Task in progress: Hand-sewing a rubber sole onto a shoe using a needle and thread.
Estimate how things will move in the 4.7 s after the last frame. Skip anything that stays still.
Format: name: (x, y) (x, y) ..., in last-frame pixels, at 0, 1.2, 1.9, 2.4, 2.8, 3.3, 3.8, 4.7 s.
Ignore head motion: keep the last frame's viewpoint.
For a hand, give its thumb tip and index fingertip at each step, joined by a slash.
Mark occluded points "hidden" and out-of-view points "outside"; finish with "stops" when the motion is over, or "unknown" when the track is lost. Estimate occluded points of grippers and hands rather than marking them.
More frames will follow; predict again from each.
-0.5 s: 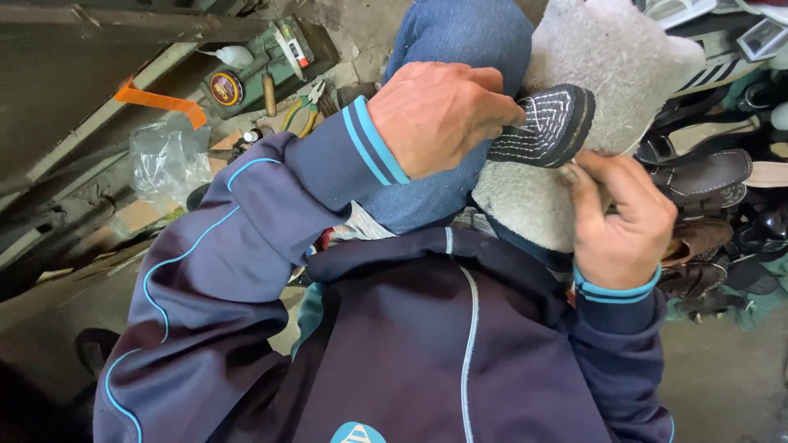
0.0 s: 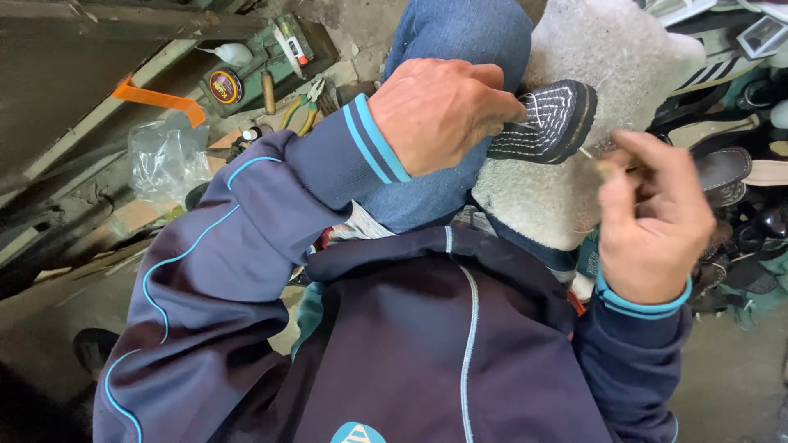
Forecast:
black shoe sole with white stitching: (542, 123) (531, 121) (539, 117) (542, 116) (539, 109) (539, 111) (559, 111) (556, 109)
metal sewing needle: (587, 154) hidden (569, 150) (432, 96) (497, 128) (506, 145) (514, 165) (547, 141)
white sewing thread: (533, 108) (518, 102) (531, 103) (492, 112) (517, 111) (513, 116) (531, 122) (403, 109)
left hand: (495, 115)/(512, 125) (486, 113)/(491, 129) (475, 117)/(497, 114) (468, 124)/(371, 104) (483, 122)/(458, 120) (493, 129)/(503, 107) (516, 141)/(479, 158) (522, 109)/(524, 118)
right hand: (612, 160)/(618, 136) (566, 140)/(573, 125) (569, 154)/(597, 110) (567, 151)/(577, 121) (603, 170)/(594, 177) (577, 157)/(631, 102) (557, 147)/(575, 167) (583, 162)/(601, 126)

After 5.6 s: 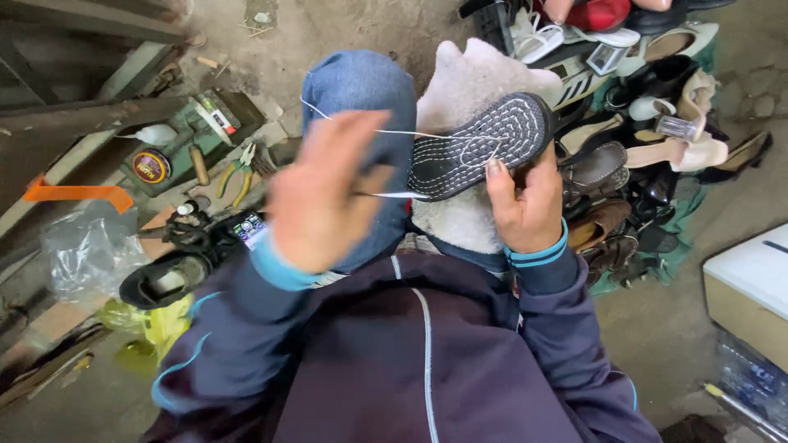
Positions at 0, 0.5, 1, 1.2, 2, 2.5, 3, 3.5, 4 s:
black shoe sole with white stitching: (478, 148) (495, 141) (502, 142) (509, 143) (521, 151) (533, 175) (552, 193) (569, 234) (588, 249)
metal sewing needle: (394, 194) (485, 183) (494, 177) (510, 172) (535, 177) (549, 202) (566, 210) (567, 231) (567, 251)
white sewing thread: (412, 134) (383, 135) (380, 128) (387, 120) (408, 112) (425, 116) (449, 140) (462, 150) (485, 149)
left hand: (380, 171)/(382, 116) (454, 178)/(482, 155) (473, 177)/(490, 148) (484, 173)/(504, 145) (504, 179)/(525, 152) (520, 196)/(538, 180) (524, 224)/(537, 218) (504, 235)/(535, 236) (518, 238)/(547, 239)
right hand: (497, 161)/(513, 122) (568, 155)/(569, 184) (618, 159)/(608, 136) (565, 166)/(581, 127) (545, 171)/(543, 164) (542, 201)/(556, 170) (582, 217)/(578, 215) (628, 264)/(607, 284) (644, 282)/(615, 294)

